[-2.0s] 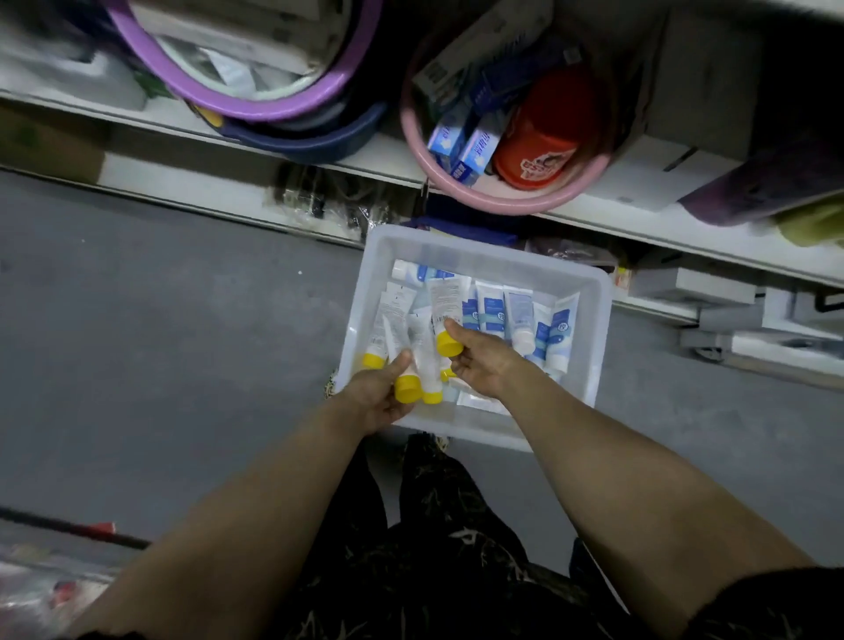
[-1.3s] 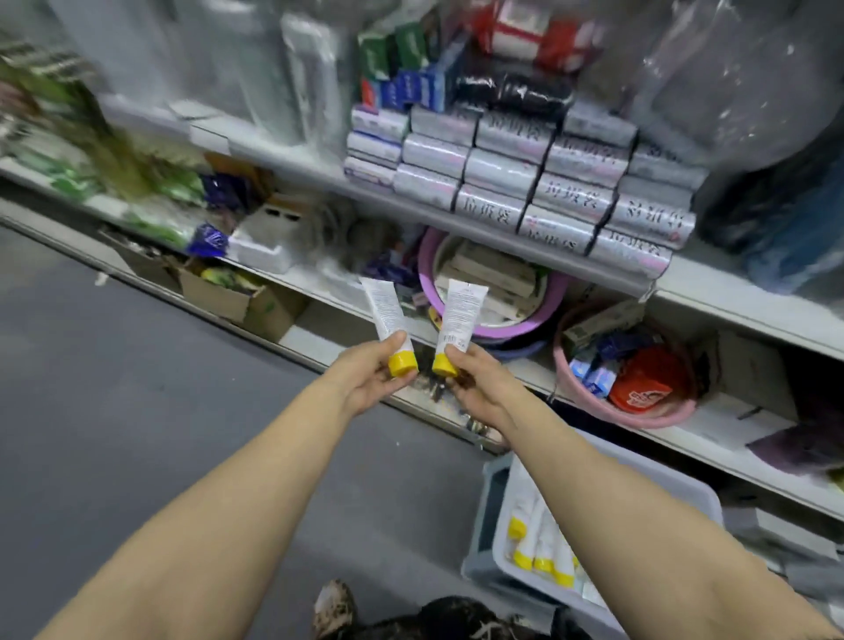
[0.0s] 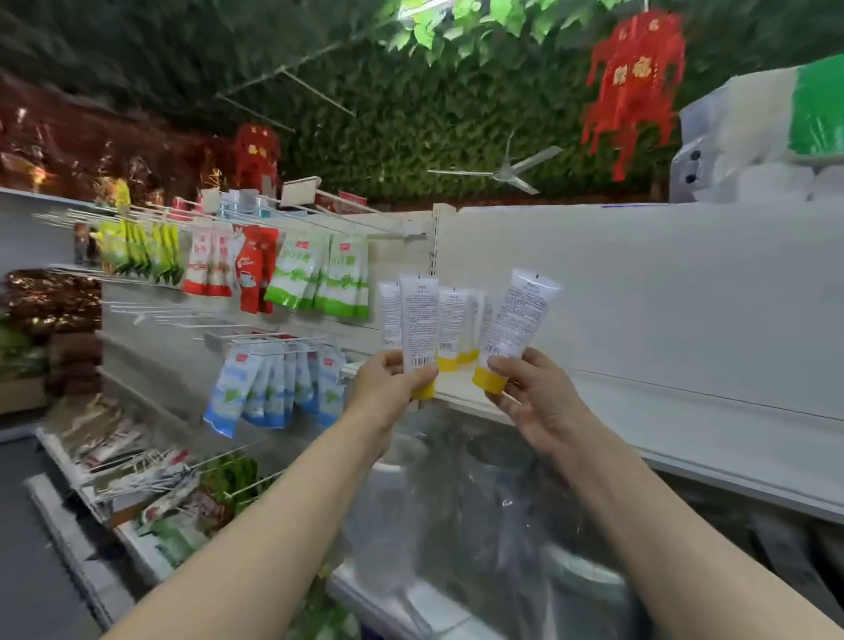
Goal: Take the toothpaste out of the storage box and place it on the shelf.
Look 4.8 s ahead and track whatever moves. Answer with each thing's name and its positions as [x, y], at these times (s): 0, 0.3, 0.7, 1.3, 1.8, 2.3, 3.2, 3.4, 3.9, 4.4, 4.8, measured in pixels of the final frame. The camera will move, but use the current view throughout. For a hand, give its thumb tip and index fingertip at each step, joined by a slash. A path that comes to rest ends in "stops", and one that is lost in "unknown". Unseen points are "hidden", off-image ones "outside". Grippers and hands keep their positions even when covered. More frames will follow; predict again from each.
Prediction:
white toothpaste tube with yellow cap: [419, 333] [433, 323] [434, 326] [438, 330] [442, 331] [441, 331] [440, 332] [440, 331] [427, 330] [427, 330] hidden
white toothpaste tube with yellow cap: [514, 330] [503, 328] [469, 336] [468, 340] [471, 340] [470, 338] [474, 339] [476, 339] [472, 339] [472, 339] hidden
left hand: [436, 369]/[419, 360] [443, 349]/[423, 342] [435, 352]/[419, 343] [438, 357]/[423, 346] [442, 356]/[426, 345] [440, 356]/[424, 346] [437, 356]/[422, 346] [437, 356]/[422, 346] [441, 350]/[412, 325] [818, 518]/[753, 425] unknown
right hand: [488, 364]/[491, 350] [475, 355]/[501, 348] [445, 356]/[479, 358] [449, 363]/[476, 369] [453, 362]/[481, 368] [451, 361]/[481, 369] [456, 363]/[486, 368] [457, 364]/[488, 369] [467, 365]/[519, 354] outside unknown

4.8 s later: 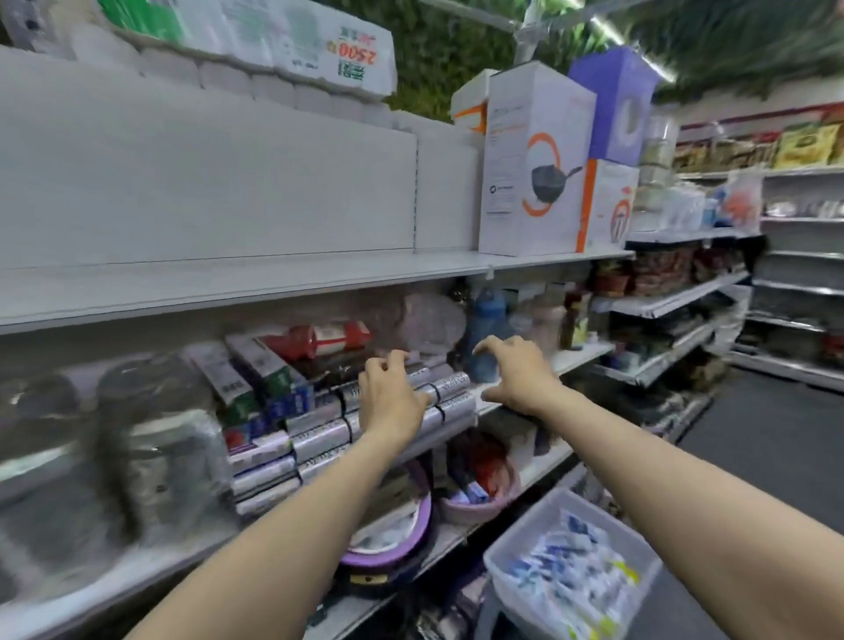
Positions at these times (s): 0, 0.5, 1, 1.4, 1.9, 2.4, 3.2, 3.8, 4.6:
white toothpaste tube with yellow cap: hidden hidden hidden [571, 593] [571, 593] [571, 593] [569, 593] [565, 614] [540, 544]
white toothpaste tube with yellow cap: hidden hidden hidden [584, 589] [584, 589] [576, 598] [571, 557] [576, 546] [567, 510]
left hand: [431, 393]/[407, 360] [538, 438]/[520, 415] [557, 512]/[535, 502] [560, 569]/[535, 569] [575, 593]/[553, 599] [577, 603]/[561, 611] [572, 590]/[577, 618] [572, 603]/[567, 631] [552, 541]/[549, 546]
right hand: [481, 395]/[478, 355] [578, 443]/[574, 416] [587, 508]/[589, 501] [581, 571]/[586, 576] [574, 591]/[581, 599] [568, 607]/[580, 611] [567, 554]/[564, 568] [575, 550]/[571, 558] [571, 523]/[560, 527]

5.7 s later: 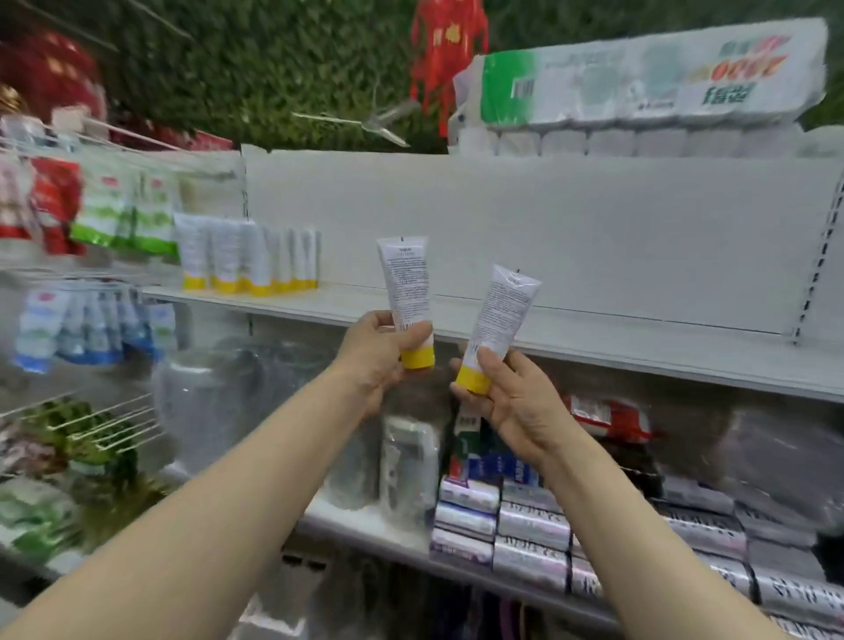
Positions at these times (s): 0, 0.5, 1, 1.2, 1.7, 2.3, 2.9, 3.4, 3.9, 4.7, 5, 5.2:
white toothpaste tube with yellow cap: [409, 301] [352, 244] [346, 239] [348, 240] [346, 251] [341, 257] stops
white toothpaste tube with yellow cap: [497, 329] [421, 243] [382, 243] [382, 247] [368, 258] stops
left hand: [430, 326]/[412, 320] [366, 265]/[353, 260] [348, 254]/[339, 249] [348, 257]/[340, 251] [350, 266]/[339, 260] [346, 273]/[336, 266] [347, 273]/[335, 269] [346, 274]/[334, 269] [346, 273]/[328, 269] [425, 261]/[406, 236] [608, 317]/[580, 272] outside/[790, 354]
right hand: [479, 350]/[471, 343] [405, 261]/[404, 255] [362, 259]/[383, 258] [367, 262]/[383, 259] [355, 270]/[371, 268] [362, 286]/[373, 286] [363, 287]/[376, 286] [361, 287]/[376, 287] [360, 286]/[372, 285] [474, 273]/[497, 250] [694, 340]/[714, 288] outside

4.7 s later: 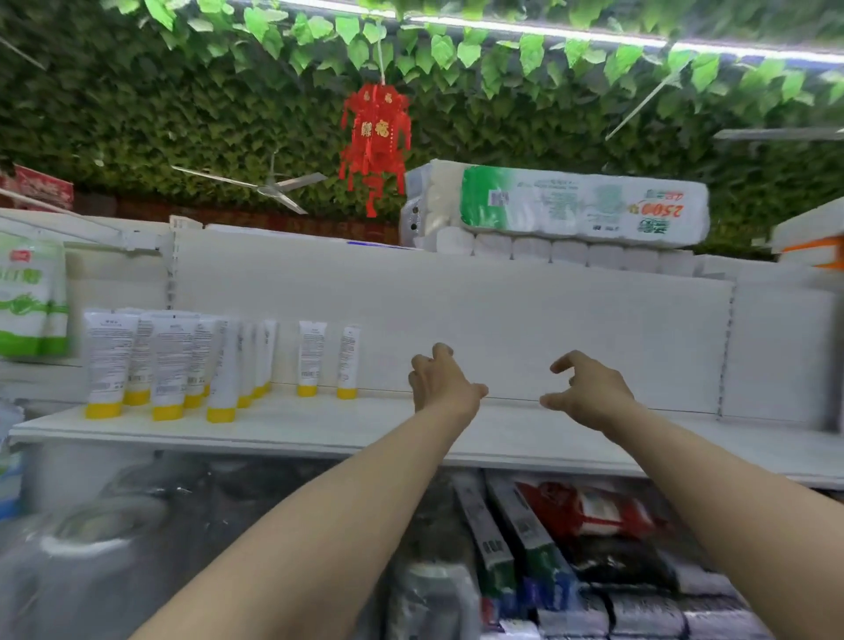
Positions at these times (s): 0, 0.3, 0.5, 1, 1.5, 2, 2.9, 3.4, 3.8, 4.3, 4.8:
left hand: [483, 382]/[448, 350] [739, 458]/[685, 407] outside outside outside outside outside outside outside outside outside
right hand: [543, 396]/[555, 369] [827, 482]/[811, 424] outside outside outside outside outside outside outside outside outside

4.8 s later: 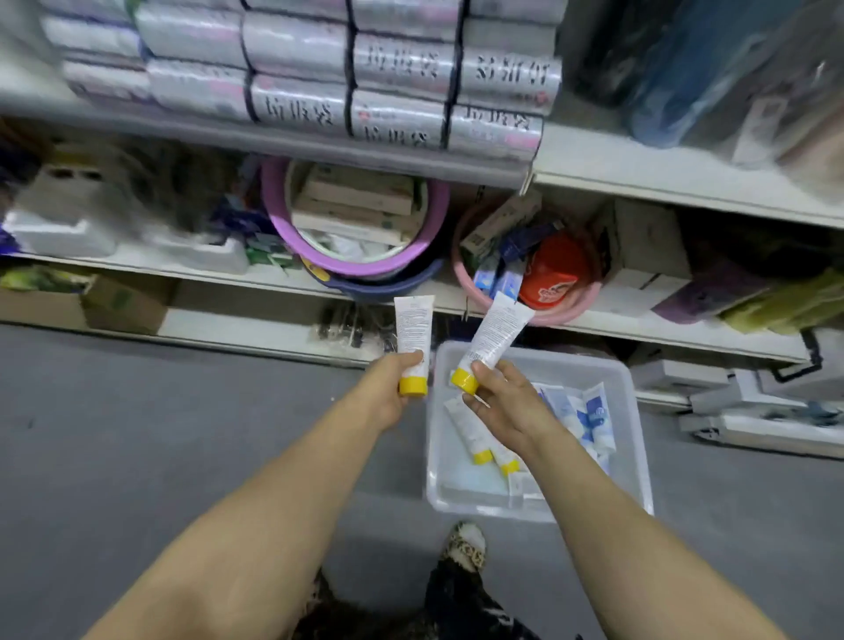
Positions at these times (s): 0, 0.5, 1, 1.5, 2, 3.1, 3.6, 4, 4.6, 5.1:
white toothpaste tube with yellow cap: [414, 344] outside hidden hidden outside outside outside outside outside outside
white toothpaste tube with yellow cap: [491, 342] [94, 58] hidden hidden hidden outside outside outside outside outside
left hand: [421, 359]/[428, 355] outside unknown
right hand: [470, 367]/[473, 357] [87, 139]/[99, 107] unknown

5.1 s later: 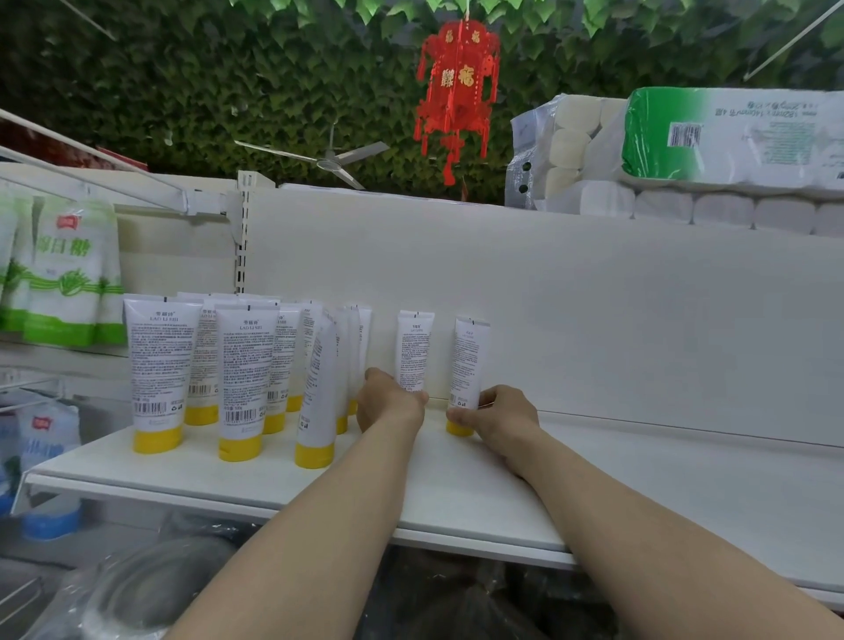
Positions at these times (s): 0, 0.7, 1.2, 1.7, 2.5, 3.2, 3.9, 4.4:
left hand: [424, 390]/[391, 383] [434, 384]/[375, 358] [556, 382]/[498, 319] outside unknown
right hand: [447, 410]/[470, 407] [446, 418]/[478, 400] [650, 457]/[677, 407] unknown

